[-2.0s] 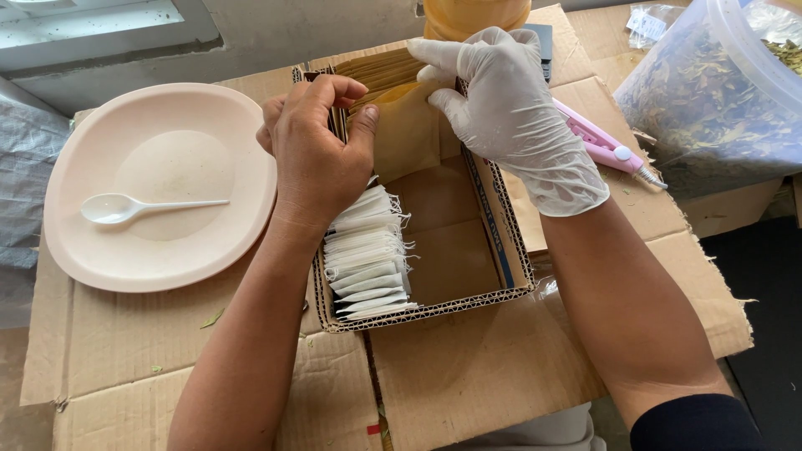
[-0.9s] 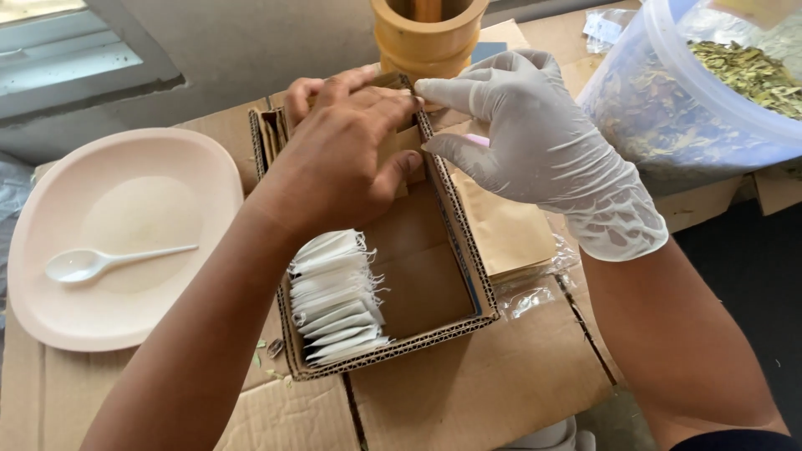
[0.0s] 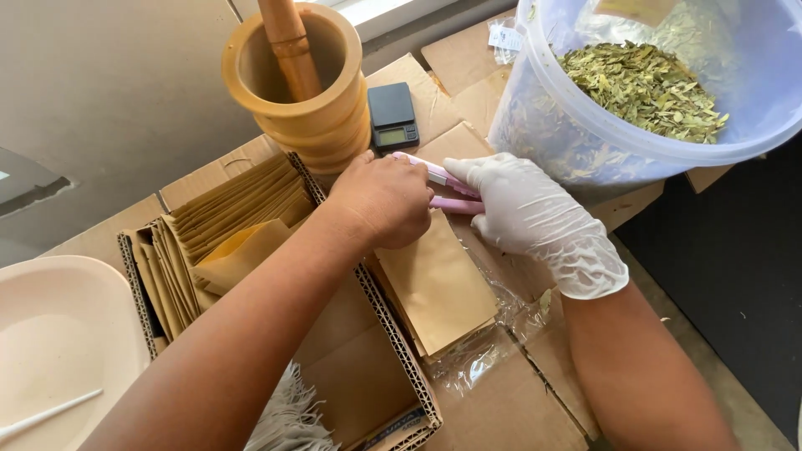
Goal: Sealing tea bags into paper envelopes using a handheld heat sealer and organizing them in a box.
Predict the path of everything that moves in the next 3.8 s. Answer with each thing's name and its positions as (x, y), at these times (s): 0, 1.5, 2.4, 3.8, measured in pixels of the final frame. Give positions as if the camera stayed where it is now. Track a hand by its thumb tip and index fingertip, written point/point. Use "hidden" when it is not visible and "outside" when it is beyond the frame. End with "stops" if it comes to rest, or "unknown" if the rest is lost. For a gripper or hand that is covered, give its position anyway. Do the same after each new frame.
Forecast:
pink handheld heat sealer: (459, 192) (256, 241) (248, 268) (231, 288)
brown paper envelope: (248, 259) (275, 248) (269, 256) (259, 256)
left hand: (432, 202)/(423, 179) (231, 292)/(208, 267) (226, 289)/(218, 279) (229, 292)/(211, 270)
right hand: (477, 222)/(440, 162) (292, 240)/(228, 212) (261, 265)/(224, 230) (230, 275)/(208, 241)

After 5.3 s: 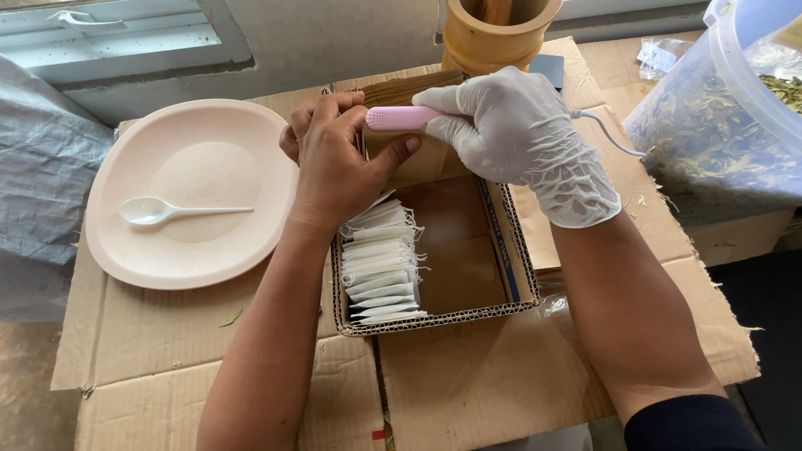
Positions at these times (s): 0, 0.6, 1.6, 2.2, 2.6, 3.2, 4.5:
left hand: (418, 142)/(383, 139) (418, 138)/(381, 142) (419, 140)/(395, 131) (419, 140)/(393, 133) (418, 144)/(392, 127) (409, 144)/(395, 131) (407, 143)/(398, 129)
right hand: (425, 118)/(412, 103) (422, 121)/(413, 115) (428, 120)/(419, 120) (425, 122)/(423, 125) (428, 122)/(414, 104) (435, 121)/(420, 110) (434, 116)/(421, 102)

